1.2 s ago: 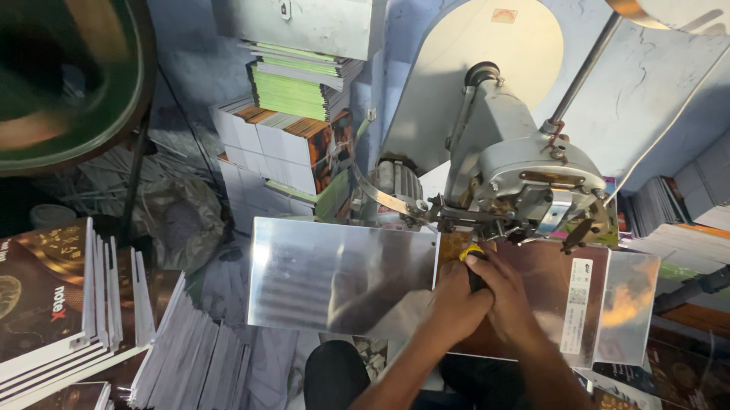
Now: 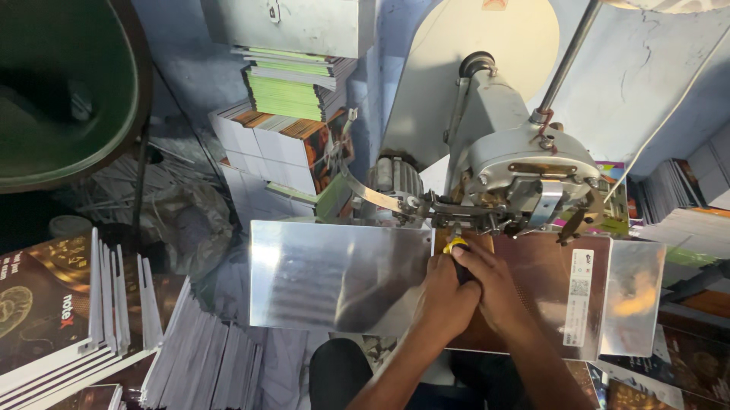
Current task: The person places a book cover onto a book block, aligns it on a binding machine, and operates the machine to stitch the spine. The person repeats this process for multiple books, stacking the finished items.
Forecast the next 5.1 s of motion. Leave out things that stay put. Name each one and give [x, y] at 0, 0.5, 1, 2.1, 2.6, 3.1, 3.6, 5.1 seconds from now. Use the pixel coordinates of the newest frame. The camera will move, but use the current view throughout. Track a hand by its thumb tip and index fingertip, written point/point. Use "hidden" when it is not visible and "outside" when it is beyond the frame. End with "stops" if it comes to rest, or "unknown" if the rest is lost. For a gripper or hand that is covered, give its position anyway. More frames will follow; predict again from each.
right hand: [461, 253]/[446, 246] [462, 254]/[447, 247] [465, 254]/[450, 246] [480, 255]/[489, 238] [471, 263]/[486, 235] [471, 264]/[481, 240] [467, 262]/[463, 243] [464, 266]/[479, 239]

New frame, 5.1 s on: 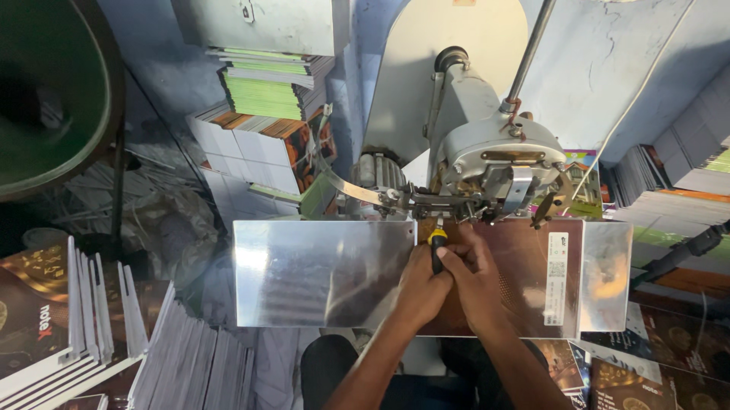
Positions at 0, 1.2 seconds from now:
right hand: [443, 254]/[457, 227] [447, 259]/[446, 242]

